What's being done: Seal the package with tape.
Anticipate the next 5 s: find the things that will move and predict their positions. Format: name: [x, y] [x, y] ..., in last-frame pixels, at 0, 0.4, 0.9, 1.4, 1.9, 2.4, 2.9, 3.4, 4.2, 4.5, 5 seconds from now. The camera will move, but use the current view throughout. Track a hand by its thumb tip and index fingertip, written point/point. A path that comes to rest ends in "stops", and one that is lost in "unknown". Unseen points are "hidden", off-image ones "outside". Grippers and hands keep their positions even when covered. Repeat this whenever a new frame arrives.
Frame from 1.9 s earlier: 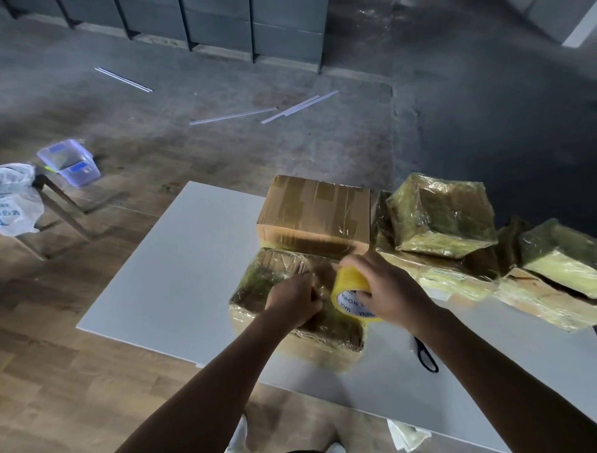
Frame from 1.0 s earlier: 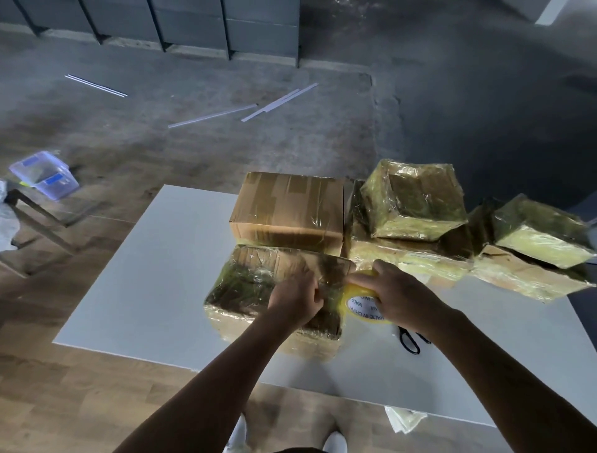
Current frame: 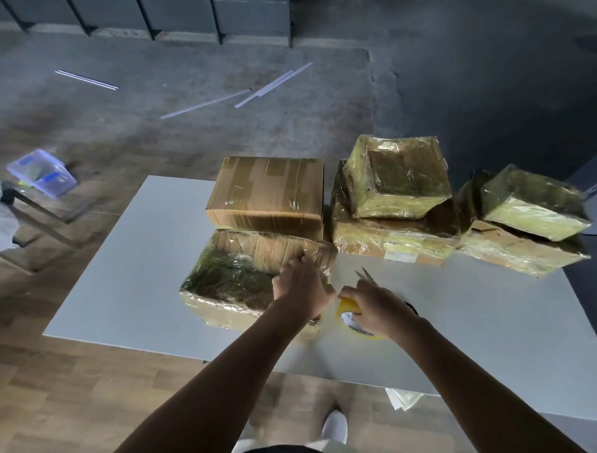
tape-wrapped cardboard box with white labels: [257, 283] [254, 282] [241, 285] [222, 279] [197, 275] [199, 276] [192, 279] [196, 277] [193, 278] [188, 278] [158, 280]
yellow roll of packing tape: [358, 318] [341, 315] [328, 311] [260, 240] [260, 247] [264, 276] [261, 279] [265, 279] [263, 289] [263, 287] [230, 280]
left hand: [331, 283]/[305, 259] [333, 287]/[305, 260] [299, 279]/[290, 240] [211, 237]/[195, 240] [187, 232]/[162, 238] [196, 232]/[201, 219] [236, 232]/[222, 229] [242, 241]/[228, 228] [250, 247]/[227, 225] [234, 247]/[220, 228] [179, 242]/[161, 236]
right hand: [352, 308]/[337, 290] [339, 310]/[324, 284] [334, 308]/[314, 284] [270, 246]/[258, 205] [253, 240]/[228, 216] [259, 265]/[235, 241] [252, 271]/[240, 242] [269, 285]/[255, 255] [265, 293]/[256, 269] [265, 295]/[263, 266] [234, 277]/[214, 238]

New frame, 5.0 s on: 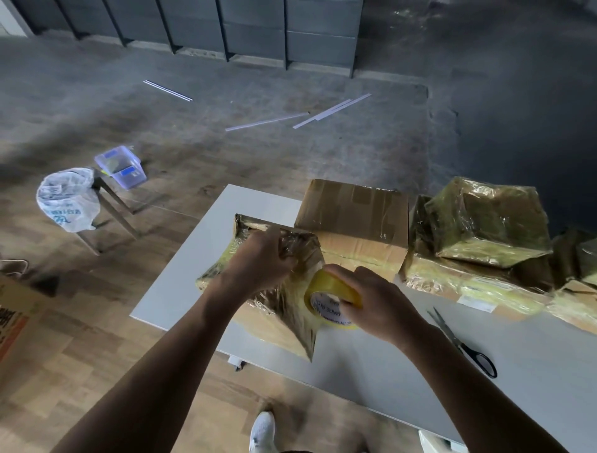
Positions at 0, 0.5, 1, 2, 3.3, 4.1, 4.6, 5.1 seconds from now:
tape-wrapped cardboard box with white labels: [269, 288] [289, 297] [272, 294] [282, 314] [280, 313] [285, 310] [290, 308] [290, 306]
yellow roll of packing tape: [333, 300] [353, 297] [293, 274] [304, 297] [352, 325] [377, 336] [393, 353] [365, 349]
left hand: [289, 256]/[278, 248] [303, 258]/[291, 257] [252, 250]/[240, 237] [263, 281]/[257, 267] [295, 294]/[286, 283] [339, 306]/[315, 286] [366, 319]/[338, 300] [349, 346]/[339, 306]
right hand: [336, 297]/[323, 257] [349, 294]/[332, 255] [301, 285]/[293, 246] [298, 308]/[296, 269] [353, 328]/[332, 289] [386, 346]/[373, 310] [394, 379]/[382, 340] [365, 356]/[356, 322]

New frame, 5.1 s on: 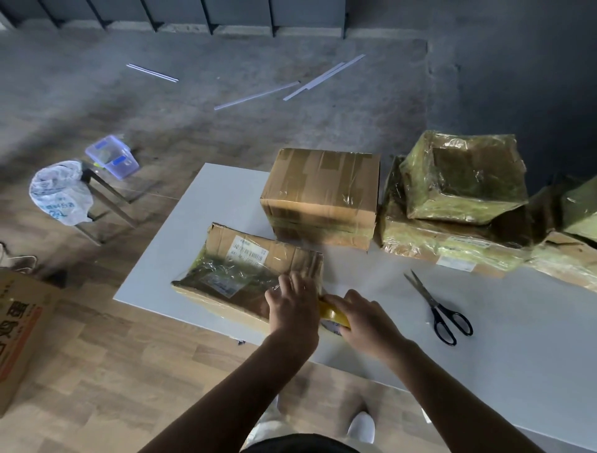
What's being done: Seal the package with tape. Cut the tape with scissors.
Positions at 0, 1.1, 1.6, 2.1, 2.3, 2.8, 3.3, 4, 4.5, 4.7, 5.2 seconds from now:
tape-wrapped cardboard box with white labels: [252, 278] [259, 259] [248, 269] [240, 269] [237, 268] [240, 267] [246, 266] [240, 304] [247, 313] [254, 305] [256, 292]
yellow roll of packing tape: [332, 316] [340, 230] [277, 221] [307, 246] [303, 246] [321, 276] [326, 277] [326, 278] [324, 301] [331, 303] [345, 310]
left hand: [313, 313]/[303, 275] [268, 261]/[267, 235] [261, 292]/[258, 225] [236, 302]/[235, 238] [272, 313]/[269, 238] [264, 317]/[283, 250] [268, 324]/[292, 265] [264, 275]/[276, 223] [282, 260]/[289, 249] [295, 256]/[301, 246] [323, 309]/[339, 290]
right hand: [332, 322]/[323, 290] [347, 240]/[354, 196] [299, 221]/[279, 177] [322, 240]/[281, 210] [314, 234]/[276, 203] [332, 272]/[311, 242] [339, 281]/[312, 245] [340, 260]/[321, 239] [332, 289]/[329, 275] [339, 293]/[337, 287] [353, 296]/[343, 278]

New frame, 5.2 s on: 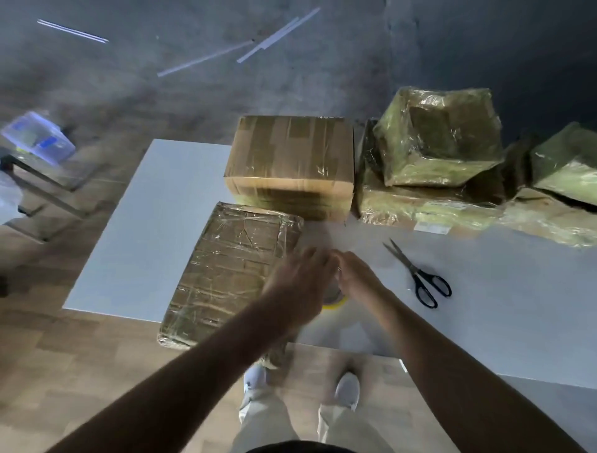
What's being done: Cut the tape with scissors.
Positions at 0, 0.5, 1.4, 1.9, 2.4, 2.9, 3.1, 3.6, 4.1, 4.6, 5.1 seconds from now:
tape-wrapped cardboard box with white labels: [231, 280] [231, 280] [231, 280] [231, 280] [231, 280] [231, 280] [231, 280] [231, 280] [231, 280] [231, 280] [250, 282]
yellow roll of packing tape: [328, 288] [330, 280] [334, 276] [336, 276] [335, 284] [338, 287] [339, 287] [343, 292] [359, 299] stops
black-handled scissors: [416, 273] [416, 273] [413, 274] [368, 252] [333, 271] [305, 269] [303, 270] [322, 267] [337, 271] [357, 278] [363, 297]
left hand: [307, 293]/[322, 270] [312, 327]/[322, 320] [326, 311]/[335, 309] [328, 311]/[332, 307] [319, 335]/[328, 325] [328, 345]/[329, 325] [326, 356]/[328, 334] [329, 352]/[334, 336] [338, 361]/[345, 343] [353, 329]/[353, 317] [314, 269]/[329, 229]
right hand: [335, 272]/[323, 255] [353, 261]/[354, 249] [408, 283]/[416, 281] [369, 263]/[376, 264] [346, 276]/[370, 271] [324, 266]/[342, 262] [321, 267]/[339, 262] [352, 263]/[358, 263] [349, 284]/[373, 270] [364, 298]/[382, 280] [378, 304]/[390, 289]

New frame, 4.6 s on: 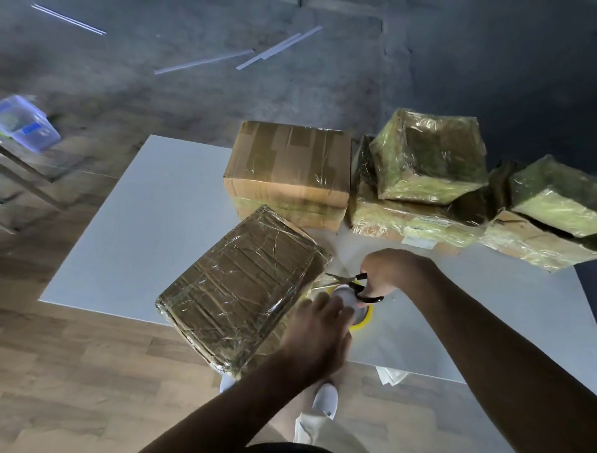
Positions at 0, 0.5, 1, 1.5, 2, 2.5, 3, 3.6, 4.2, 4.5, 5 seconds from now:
tape-wrapped cardboard box with white labels: [244, 290] [245, 283] [247, 278] [248, 280] [245, 283] [253, 285] [193, 256] [198, 227] [256, 246] [242, 243] [235, 259]
black-handled scissors: [352, 283] [358, 301] [381, 274] [367, 275] [370, 287] [370, 287] [370, 287] [370, 287] [370, 287] hidden hidden
left hand: [343, 334]/[344, 323] [307, 274]/[324, 236] [302, 269]/[321, 228] [312, 279]/[319, 234] [289, 256]/[291, 238] [236, 223]/[221, 224] [157, 214]/[163, 220] [259, 258]/[247, 218] [189, 246]/[181, 232] [192, 223]/[196, 207] [208, 211]/[228, 188]
right hand: [354, 304]/[372, 288] [368, 311]/[379, 297] [382, 285]/[392, 279] [372, 290]/[372, 276] [299, 261]/[300, 249] [308, 256]/[295, 258] [259, 206]/[246, 218] [271, 199]/[265, 196] [317, 248]/[327, 234] [293, 245]/[332, 212] [247, 186]/[254, 157]

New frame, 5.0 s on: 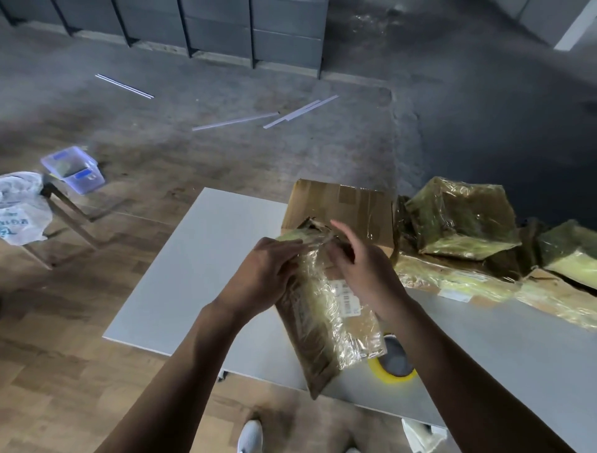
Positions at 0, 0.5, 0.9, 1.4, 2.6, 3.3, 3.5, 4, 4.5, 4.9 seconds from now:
tape-wrapped cardboard box with white labels: [326, 306] [339, 307] [323, 302] [325, 305] [335, 316] [343, 316] [348, 313] [354, 316] [349, 311] [349, 311]
yellow roll of packing tape: [393, 359] [393, 359] [393, 359] [393, 359] [393, 359] [393, 359] [393, 359] [393, 359] [390, 356] [409, 319]
left hand: [291, 262]/[310, 243] [308, 273]/[310, 269] [294, 251]/[283, 252] [328, 232]/[313, 243] [314, 239]/[297, 235] [336, 248]/[327, 252] [329, 239]/[318, 250] [345, 249]/[347, 228] [435, 296]/[431, 299] [409, 268]/[417, 267]
right hand: [327, 243]/[329, 218] [364, 244]/[358, 233] [369, 259]/[358, 249] [350, 266]/[354, 262] [373, 260]/[367, 255] [383, 268]/[375, 271] [365, 271]/[364, 267] [389, 278]/[379, 277] [404, 343]/[408, 332] [424, 313]/[430, 313]

